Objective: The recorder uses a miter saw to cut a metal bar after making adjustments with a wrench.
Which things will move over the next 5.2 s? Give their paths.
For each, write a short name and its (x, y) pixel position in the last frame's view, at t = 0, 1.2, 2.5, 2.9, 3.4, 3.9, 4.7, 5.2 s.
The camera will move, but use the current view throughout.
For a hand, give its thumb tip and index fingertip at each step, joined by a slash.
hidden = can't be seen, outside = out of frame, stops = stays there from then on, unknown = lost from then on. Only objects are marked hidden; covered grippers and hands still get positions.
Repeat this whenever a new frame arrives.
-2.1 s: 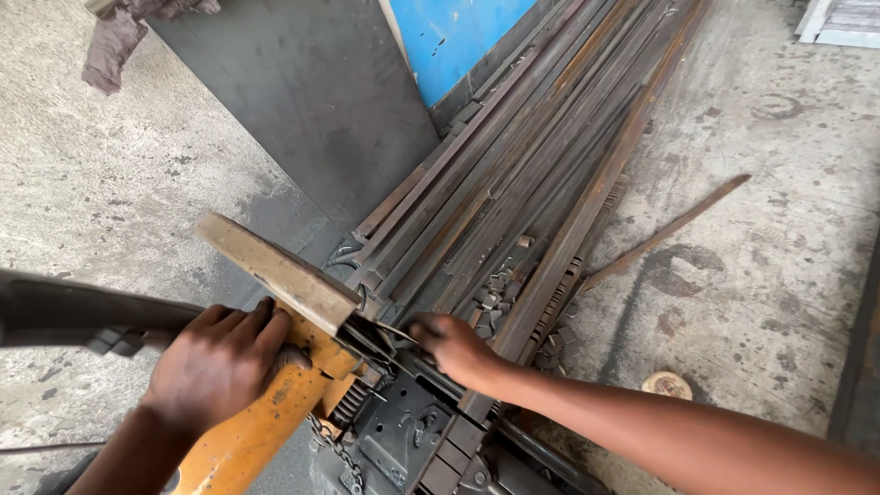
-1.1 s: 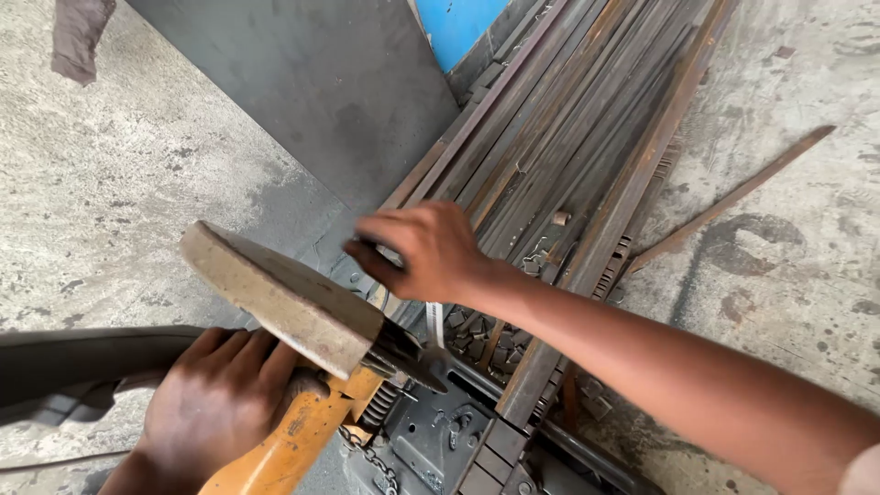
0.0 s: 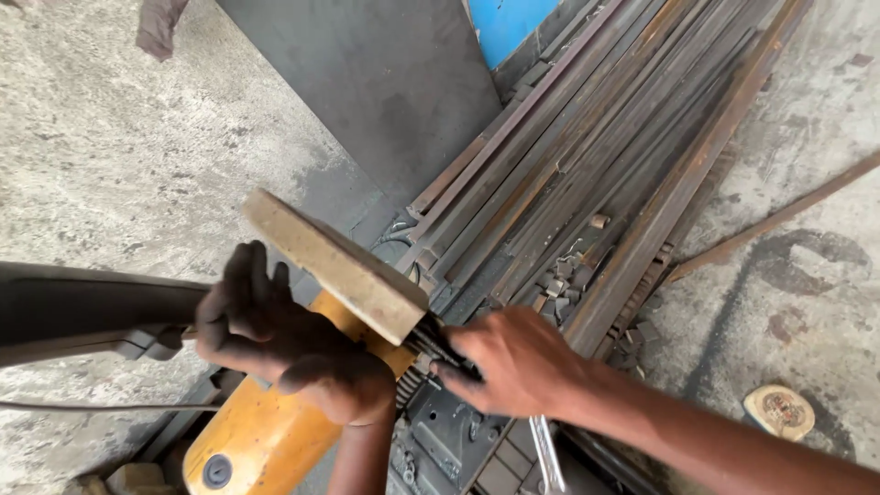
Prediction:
silver open-ended wrench: (545, 447) (538, 458) (553, 452) (531, 456) (542, 458) (543, 456) (561, 449) (542, 331)
yellow miter saw: (351, 344) (370, 347) (366, 347) (371, 346) (366, 349) (366, 357) (377, 352) (384, 349)
left hand: (288, 376)/(230, 291) (300, 313)/(260, 260) (272, 308)/(257, 260) (281, 306)/(263, 257) (286, 308)/(258, 260) (316, 313)/(267, 263) (328, 305)/(275, 262) (311, 301)/(265, 259)
right hand: (447, 369)/(437, 336) (458, 383)/(457, 369) (469, 382)/(474, 380) (447, 375)/(456, 373) (464, 382)/(466, 380) (472, 378)/(464, 373) (471, 391)/(481, 373) (562, 332)/(556, 380)

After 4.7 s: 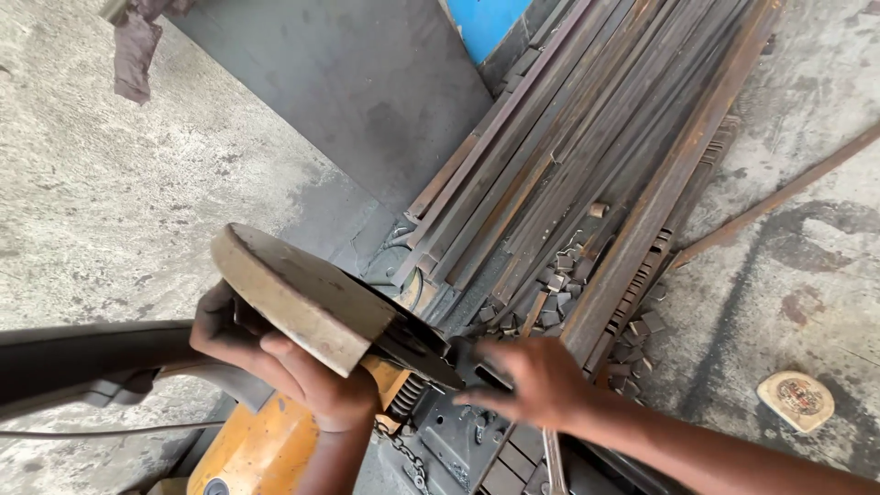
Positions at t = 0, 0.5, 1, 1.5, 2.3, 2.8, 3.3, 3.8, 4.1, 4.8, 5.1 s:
silver open-ended wrench: (553, 454) (532, 331) (451, 349) (545, 321) (564, 329) (529, 345) (544, 344) (586, 330) (594, 334) (432, 417) (426, 424)
yellow miter saw: (349, 368) (345, 369) (345, 372) (328, 385) (333, 374) (341, 372) (336, 379) (327, 378) (325, 384) (329, 377) (334, 377)
left hand: (272, 333)/(233, 290) (256, 330)/(222, 287) (243, 336)/(227, 289) (317, 411)/(289, 346) (293, 356)/(315, 315) (320, 387)/(307, 336) (294, 367)/(306, 343) (309, 369)/(289, 353) (310, 370)/(291, 353) (303, 364)/(286, 363) (313, 366)/(293, 358)
right hand: (458, 399)/(470, 379) (552, 331)/(550, 380) (436, 352)/(427, 338) (516, 336)/(511, 353) (551, 347)/(549, 361) (526, 374)/(536, 384) (540, 373)/(546, 382) (582, 362)/(583, 367) (592, 366)/(598, 375) (437, 391)/(443, 375) (429, 388)/(438, 380)

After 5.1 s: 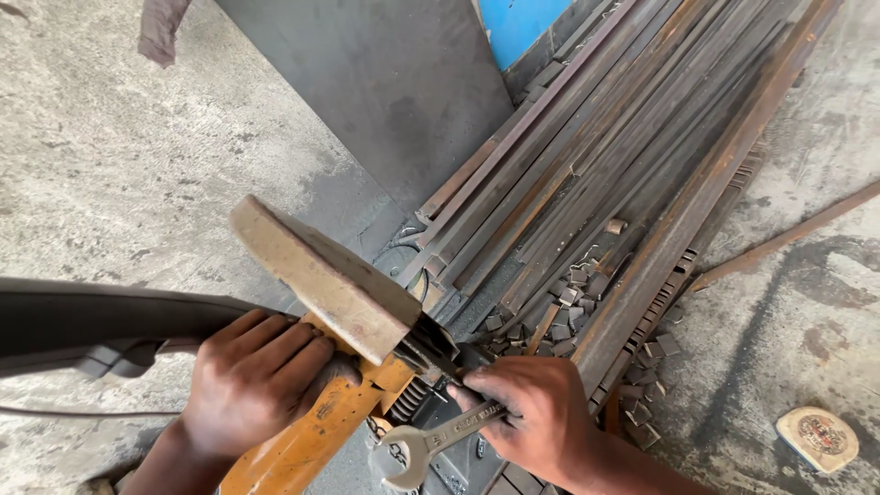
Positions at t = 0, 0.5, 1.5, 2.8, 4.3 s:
silver open-ended wrench: (457, 430) (477, 436) (480, 446) (475, 342) (450, 337)
left hand: (343, 361)/(322, 351) (341, 359)/(330, 338) (334, 359)/(329, 346) (337, 373)/(342, 349) (333, 374)/(337, 357)
right hand: (461, 392)/(470, 385) (482, 399)/(485, 392) (485, 404)/(484, 397) (537, 390)/(498, 331) (503, 387)/(467, 326)

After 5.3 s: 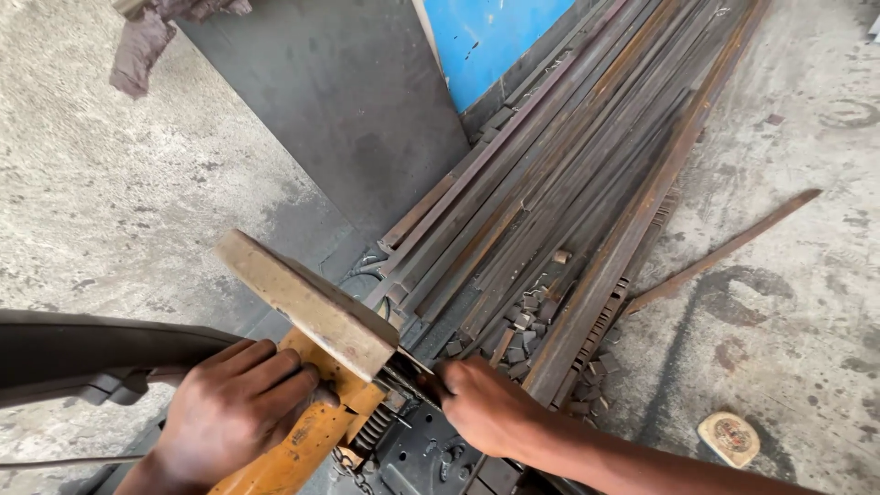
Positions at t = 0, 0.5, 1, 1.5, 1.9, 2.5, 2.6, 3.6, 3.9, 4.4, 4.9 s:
silver open-ended wrench: (418, 364) (411, 359) (414, 374) hidden hidden hidden hidden (413, 366) (418, 377) (422, 351) (448, 354)
yellow miter saw: (337, 388) (336, 383) (260, 412) (261, 391) (280, 387) (296, 384) (298, 384) (326, 393) (342, 410) (334, 386) (331, 388)
left hand: (302, 402)/(308, 378) (315, 401)/(312, 373) (208, 466)/(181, 460) outside unknown
right hand: (426, 382)/(441, 399) (417, 359)/(437, 396) (411, 370)/(428, 417) (414, 372)/(415, 400) (419, 364)/(430, 401) (420, 361)/(420, 404) (421, 360)/(421, 401) (427, 356)/(449, 404) (419, 375)/(437, 416) (433, 356)/(470, 405) (449, 369)/(436, 356)

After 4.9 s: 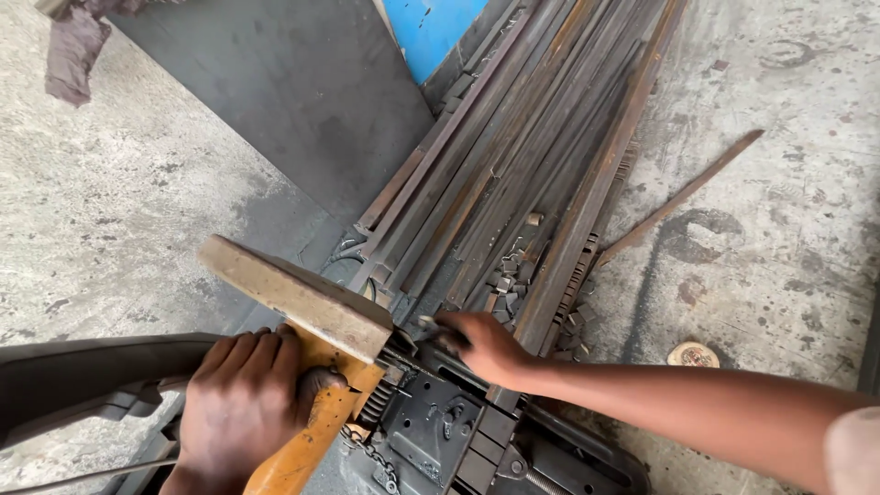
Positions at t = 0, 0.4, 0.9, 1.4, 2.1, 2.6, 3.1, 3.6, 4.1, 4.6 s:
silver open-ended wrench: (440, 330) (412, 326) (407, 327) (408, 323) hidden hidden hidden hidden hidden hidden
yellow miter saw: (330, 377) (333, 375) (335, 375) (330, 383) (316, 396) (291, 387) (296, 397) (296, 408) (300, 405) (291, 398)
left hand: (329, 362)/(287, 362) (327, 361)/(288, 360) (321, 367)/(288, 339) (323, 372)/(279, 347) (305, 376)/(253, 334) (297, 366)/(233, 327) (293, 379)/(233, 339) (296, 386)/(237, 355) stops
right hand: (442, 344)/(428, 333) (401, 332)/(383, 317) (399, 335)/(383, 330) (396, 330)/(386, 321) (414, 319)/(408, 340) (394, 307)/(399, 341) (399, 326)/(396, 338) (401, 329)/(411, 340) (406, 317)/(439, 345) (425, 331)/(445, 355)

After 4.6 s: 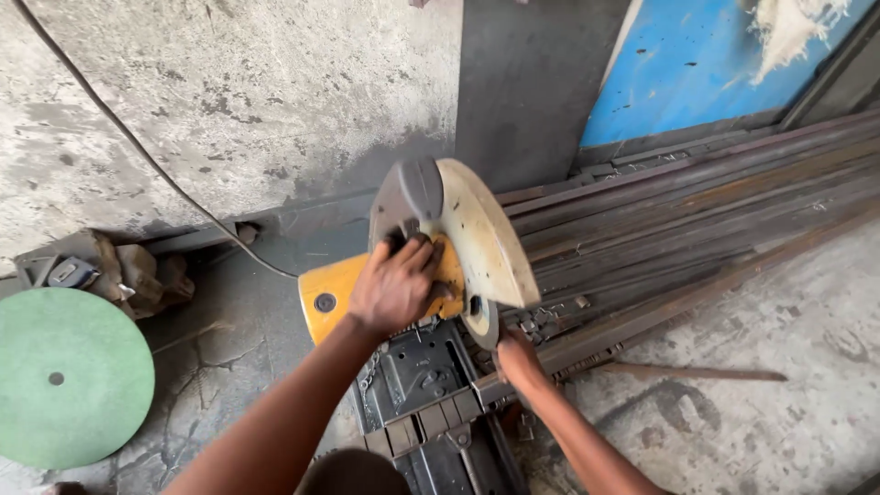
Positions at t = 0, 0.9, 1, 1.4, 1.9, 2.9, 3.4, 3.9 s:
silver open-ended wrench: hidden hidden (519, 285) (644, 410) (560, 437) (493, 326) stops
yellow miter saw: (440, 296) (438, 308) (369, 241) (432, 341) (432, 287) (449, 296) stops
left hand: (449, 292)/(435, 250) (428, 323)/(435, 298) (429, 324)/(438, 298) (437, 344)/(446, 293) (450, 279)/(435, 256) (444, 279)/(435, 256) (455, 289)/(430, 258) (456, 285)/(430, 258)
right hand: (496, 325)/(495, 350) (518, 364)/(523, 362) (580, 402)/(580, 399) (648, 413)/(649, 421) (567, 448)/(559, 453) (496, 320)/(483, 309) (491, 315)/(475, 309) (495, 316)/(483, 306)

